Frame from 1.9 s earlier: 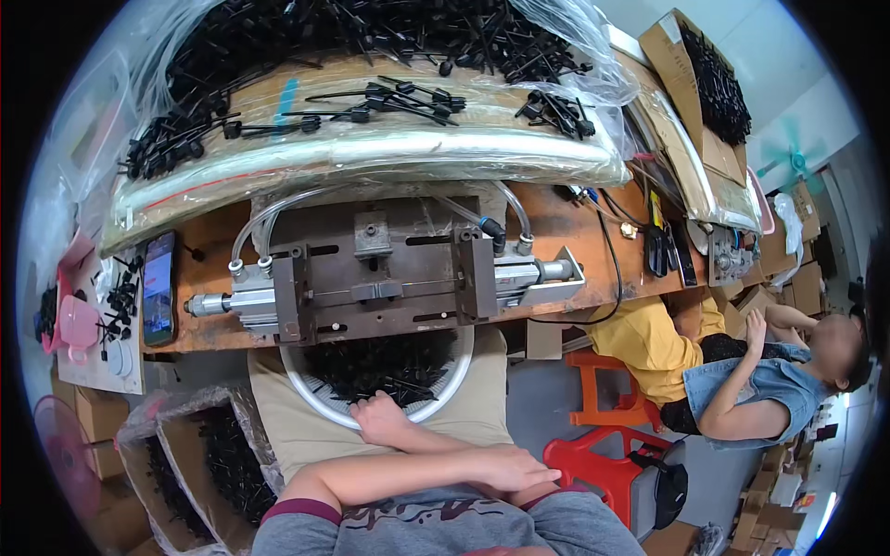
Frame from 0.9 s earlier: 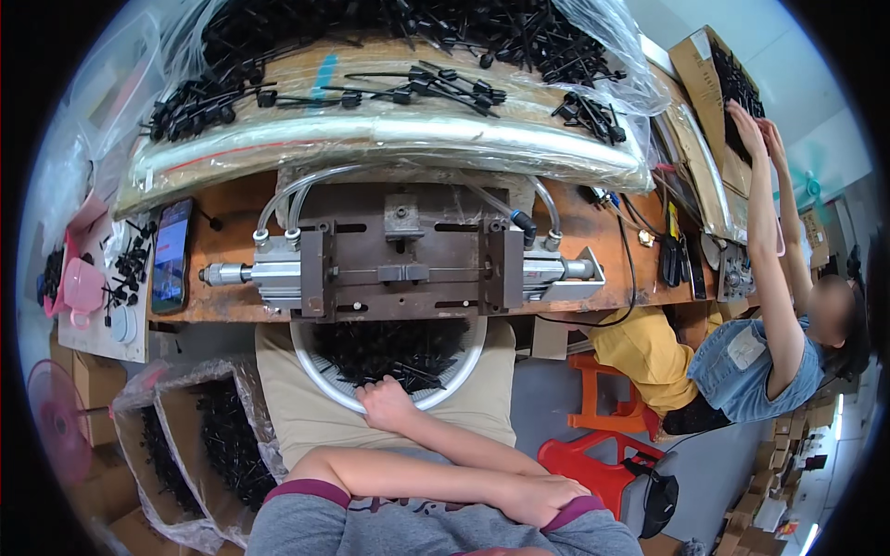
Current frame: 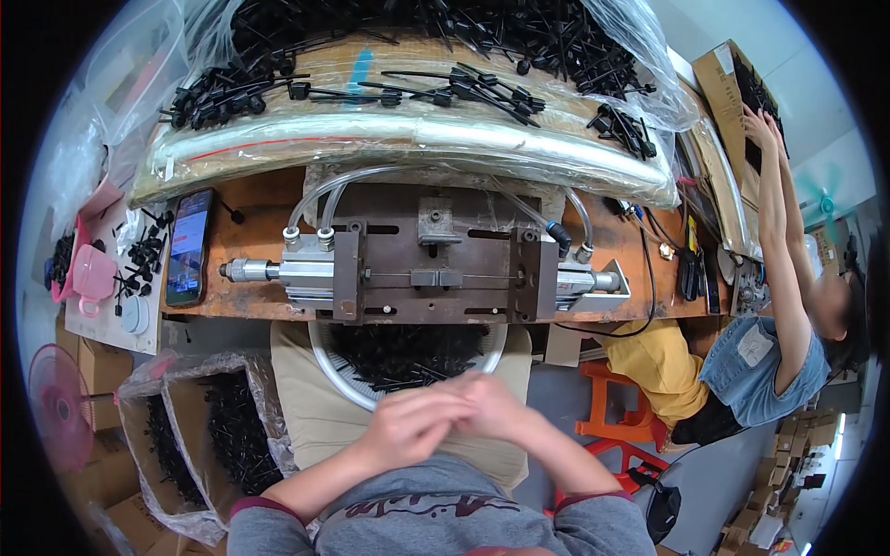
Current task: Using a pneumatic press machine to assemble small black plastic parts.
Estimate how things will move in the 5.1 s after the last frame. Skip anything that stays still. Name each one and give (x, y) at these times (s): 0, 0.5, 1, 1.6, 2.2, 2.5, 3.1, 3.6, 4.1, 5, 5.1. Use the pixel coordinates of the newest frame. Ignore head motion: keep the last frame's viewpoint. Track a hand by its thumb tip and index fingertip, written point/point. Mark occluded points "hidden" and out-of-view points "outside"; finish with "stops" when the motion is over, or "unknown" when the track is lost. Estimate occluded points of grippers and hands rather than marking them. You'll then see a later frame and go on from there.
bunch of black plastic wands: (501, 92) (501, 92) (518, 103) (519, 75) (511, 80) (560, 40) (475, 314) (531, 357) (534, 342) (546, 381) (547, 382)
black plastic wand with cap: hidden hidden hidden hidden hidden hidden (462, 299) (440, 268) (438, 265) hidden hidden
left hand: (449, 415)/(468, 410) (426, 412)/(426, 384) (424, 416)/(431, 395) (427, 418)/(434, 393) (426, 426)/(436, 396) (438, 425)/(453, 401) (450, 362)/(453, 335) (436, 341)/(437, 323) (436, 341)/(437, 318) (435, 348)/(441, 326) (436, 347)/(441, 325)
right hand: (435, 412)/(440, 404) (478, 97)/(495, 57) (515, 108)/(519, 93) (516, 84)/(525, 74) (515, 80)/(515, 63) (564, 51)/(548, 60) (464, 344)/(441, 335) (526, 357)/(488, 351) (523, 353)/(485, 350) (508, 379)/(493, 332) (522, 390)/(501, 328)

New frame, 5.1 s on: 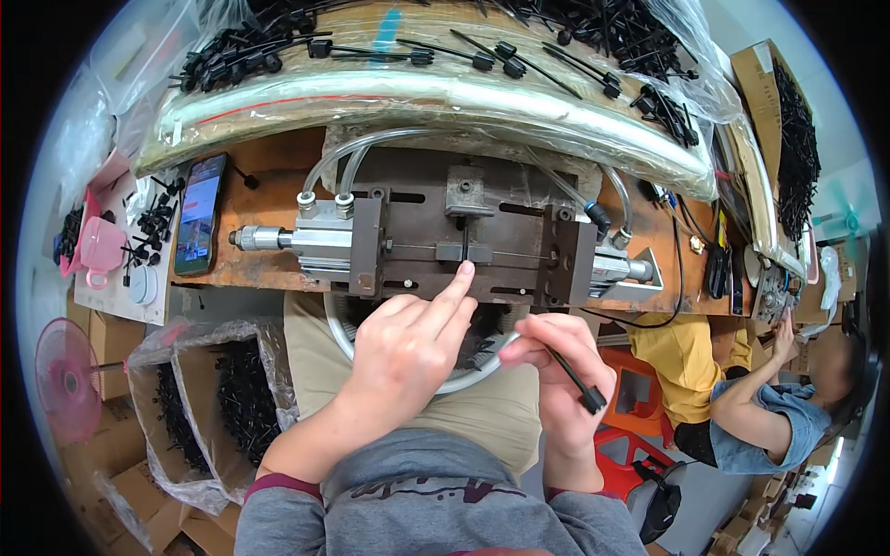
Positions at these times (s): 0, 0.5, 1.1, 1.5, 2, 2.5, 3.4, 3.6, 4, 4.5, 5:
bunch of black plastic wands: (576, 379) (524, 338) (466, 240) (467, 244) hidden hidden hidden hidden hidden hidden hidden
bunch of black plastic wands: (585, 72) (585, 72) (585, 72) (585, 72) (569, 68) (572, 70) (520, 235) (527, 291) (586, 301) (542, 344) (530, 345)
black plastic wand with cap: hidden hidden hidden hidden hidden hidden (464, 290) (455, 385) (458, 248) (465, 243) (465, 259)
left hand: (457, 328)/(464, 306) (457, 324)/(463, 301) (432, 413)/(439, 398) (447, 400)/(456, 372) (448, 408)/(467, 367) (464, 412)/(487, 376) (437, 374)/(430, 297) (456, 397)/(465, 352) (453, 343)/(459, 313) (456, 319)/(459, 298) (469, 357)/(467, 333)
right hand: (549, 386)/(531, 315) (489, 384)/(520, 347) (455, 317)/(462, 301) (459, 302)/(472, 279) (548, 80)/(571, 68) (556, 74)/(561, 58) (505, 264)/(514, 236) (483, 351)/(490, 324) (562, 305)/(570, 293) (536, 345)/(548, 314) (512, 340)/(521, 330)

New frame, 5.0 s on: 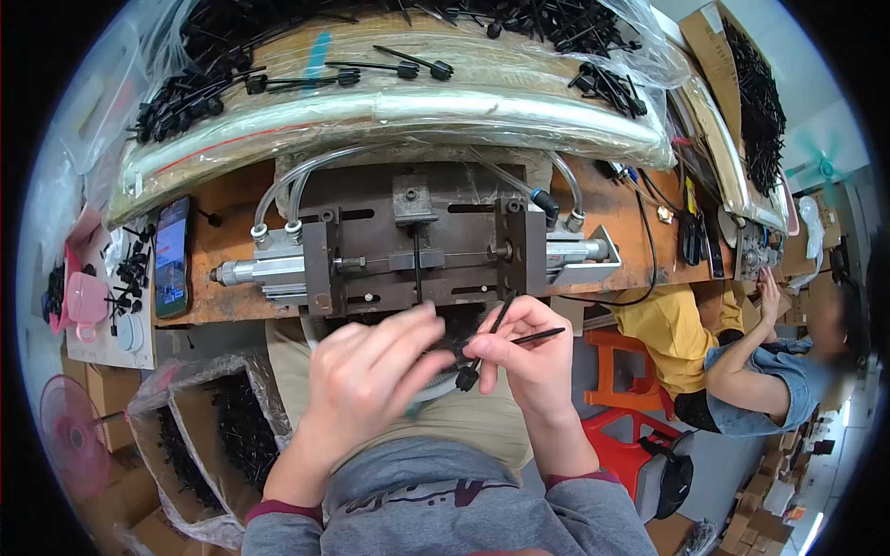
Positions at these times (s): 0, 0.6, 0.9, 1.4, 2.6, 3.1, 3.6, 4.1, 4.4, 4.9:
bunch of black plastic wands: (495, 342) (473, 347) (471, 346) (460, 349) (494, 342) (422, 280) (416, 246) (391, 253) hidden hidden
black plastic wand with cap: (487, 338) (461, 361) (456, 363) (450, 366) (417, 280) hidden hidden hidden hidden hidden
black plastic wand with cap: (419, 61) (419, 61) (419, 61) (419, 61) (419, 61) (419, 61) (410, 59) (375, 195) (360, 292) (341, 319)
black plastic wand with cap: (381, 67) (381, 67) (381, 67) (381, 67) (381, 67) (381, 67) (376, 64) (374, 200) (381, 298) (422, 253)
left hand: (437, 362)/(429, 338) (449, 425)/(451, 399) (444, 423)/(443, 399) (443, 420)/(439, 394) (449, 397)/(460, 356) (419, 368)/(427, 337) (419, 327)/(421, 308) (411, 320)/(422, 290) (395, 318)/(414, 299) (363, 346)/(357, 297)
right hand: (474, 340)/(483, 328) (484, 316)/(464, 317) (475, 322)/(464, 320) (471, 325)/(461, 322) (485, 334)/(486, 344) (491, 298)/(487, 277) (409, 76)/(417, 59) (452, 253)/(448, 225) (428, 359)/(418, 336) (421, 334)/(427, 313)

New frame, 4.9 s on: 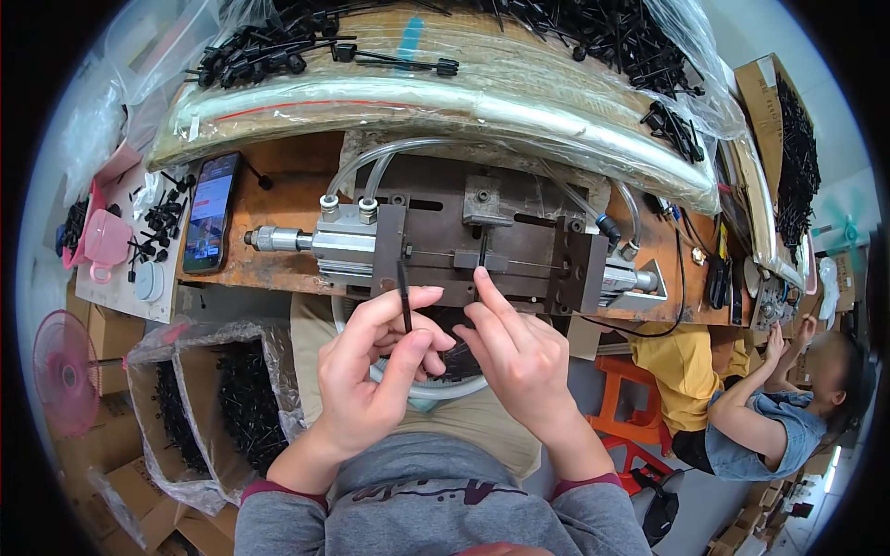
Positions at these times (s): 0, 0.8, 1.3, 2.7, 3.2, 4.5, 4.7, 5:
black plastic wand with cap: (406, 306) (428, 308) (484, 258) hidden hidden hidden hidden hidden
pair of black plastic wands: (396, 61) (396, 61) (468, 48) (621, 343) (523, 321) (475, 311) hidden hidden
left hand: (422, 336)/(425, 287) (432, 380)/(439, 339) (473, 341)/(477, 318) (470, 331)/(476, 308) (471, 330)/(474, 309) (449, 387)/(452, 371) (444, 382)/(448, 358) (410, 386)/(399, 345)
right hand: (466, 332)/(478, 314) (466, 101)/(475, 94) (489, 62)/(480, 42) (660, 377)/(596, 294) (506, 365)/(523, 346) (541, 65)/(555, 53) (536, 3)/outside outside

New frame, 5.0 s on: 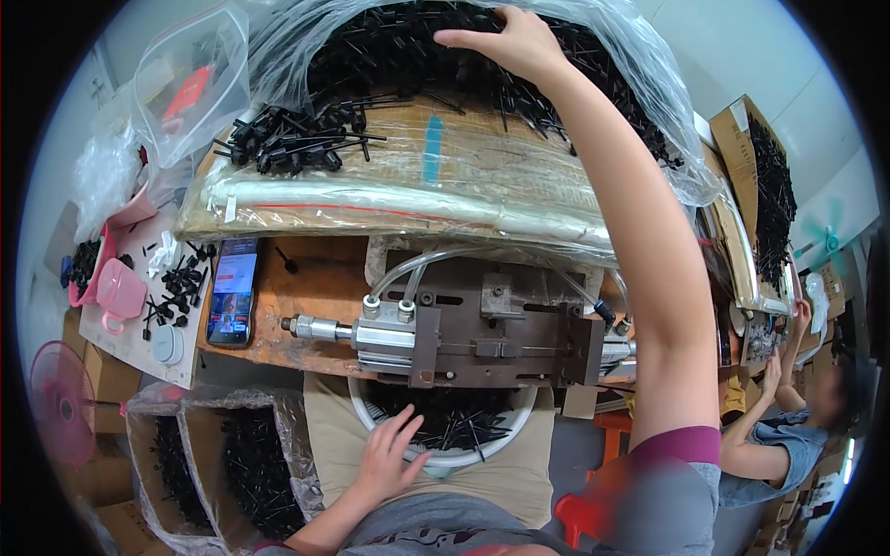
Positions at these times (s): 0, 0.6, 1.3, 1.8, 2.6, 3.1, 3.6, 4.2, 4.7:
handful of black plastic wands: (480, 58) (457, 54) (482, 93) (539, 114) (535, 146) (528, 160) stops
black plastic wand with cap: hidden hidden hidden hidden hidden (583, 134) (514, 361) (483, 345) (498, 340)
left hand: (427, 455)/(417, 419) (395, 441)/(381, 412) (388, 438)/(373, 409) (385, 436)/(373, 408) (381, 435)/(365, 406) (378, 435)/(360, 407) (478, 452)/(486, 441) (481, 420)/(490, 398) (491, 408)/(496, 392)
right hand: (445, 38)/(508, 15) (419, 21)/(473, 6) (445, 79)/(499, 28) (557, 148)/(558, 68) (553, 168)/(557, 129) (579, 142)/(572, 120) (558, 341)/(529, 331) (608, 264)/(616, 238) (615, 204)/(622, 194)

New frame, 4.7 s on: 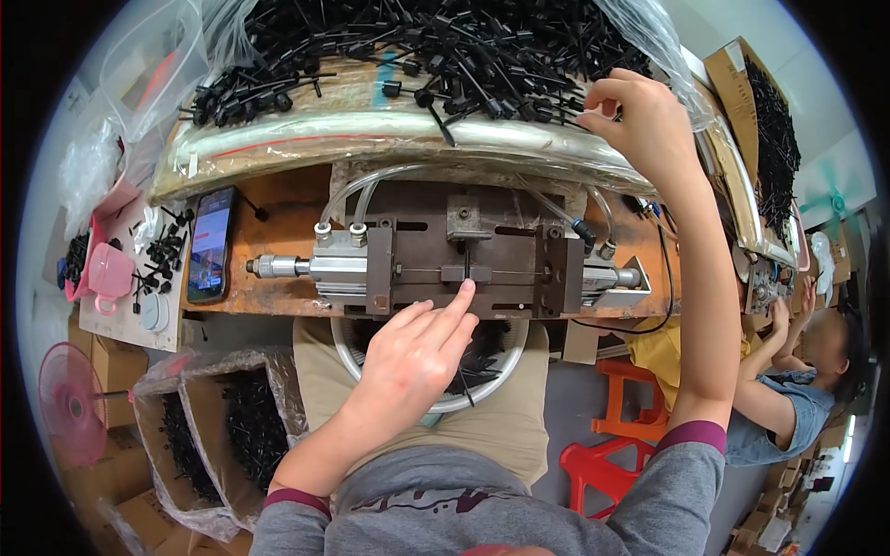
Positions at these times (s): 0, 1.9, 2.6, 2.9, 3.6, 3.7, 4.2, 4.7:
black plastic wand with cap: hidden (470, 265) (470, 266) (468, 307) hidden hidden hidden hidden
black plastic wand with cap: hidden (584, 352) (526, 350) (515, 347) (469, 259) (465, 255) (466, 255) (467, 367)
black plastic wand with cap: hidden hidden hidden hidden hidden hidden (575, 115) (616, 142)
left hand: (464, 342)/(467, 324) (471, 345)/(460, 325) (476, 348)/(468, 322) (483, 393)/(494, 367) (457, 337)/(463, 315) (457, 336)/(463, 314) (456, 337)/(462, 316) (467, 398)/(472, 357)
right hand: (590, 120)/(597, 110) (547, 333)/(560, 311) (512, 348)/(516, 355) (500, 342)/(509, 353) (597, 113)/(597, 93) (580, 115)/(583, 96) (582, 119)/(593, 112) (639, 150)/(639, 145)

